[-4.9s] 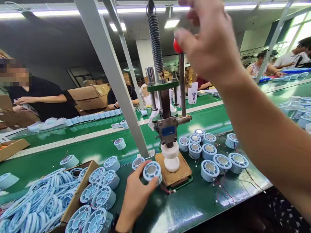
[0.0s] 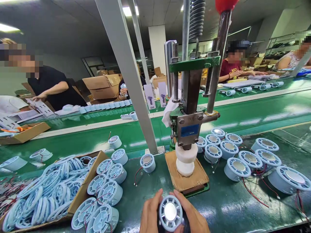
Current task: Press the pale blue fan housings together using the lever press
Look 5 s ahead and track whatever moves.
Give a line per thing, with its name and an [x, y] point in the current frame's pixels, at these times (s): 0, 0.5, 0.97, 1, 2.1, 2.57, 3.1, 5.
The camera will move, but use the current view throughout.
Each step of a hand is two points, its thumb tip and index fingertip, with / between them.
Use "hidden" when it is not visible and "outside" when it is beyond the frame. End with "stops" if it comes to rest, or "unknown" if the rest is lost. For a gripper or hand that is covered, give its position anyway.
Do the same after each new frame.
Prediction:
press lever with red knob: [220, 45] [220, 45] [220, 45] [220, 45] [223, 50] [221, 54] [217, 60] [217, 60]
pale blue fan housing: hidden [170, 214] [163, 199] [162, 198] [184, 165] [227, 178] stops
pale blue fan housing: [148, 163] [148, 163] [148, 163] [148, 163] [148, 163] [152, 170] [154, 191] [169, 212]

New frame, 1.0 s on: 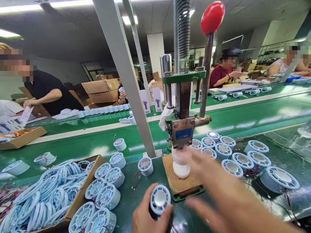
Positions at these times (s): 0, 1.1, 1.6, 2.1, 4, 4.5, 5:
press lever with red knob: [208, 55] [211, 63] [209, 67] [205, 72] stops
pale blue fan housing: [160, 200] [181, 167] [221, 179] stops
pale blue fan housing: [145, 166] [145, 166] [150, 173] [151, 191] [164, 211] [162, 206] [159, 202]
left hand: [165, 197]/[157, 181] [185, 167]/[174, 149] [152, 177]/[151, 161] [67, 190]/[81, 177] unknown
right hand: [194, 186]/[182, 155] outside/[211, 41] unknown

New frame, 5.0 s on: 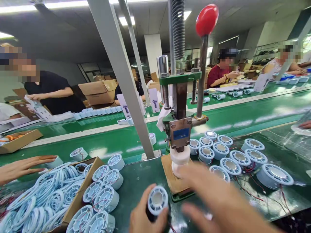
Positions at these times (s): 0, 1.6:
pale blue fan housing: [158, 201] [180, 169]
left hand: [163, 197]/[156, 179] [185, 172]/[179, 155]

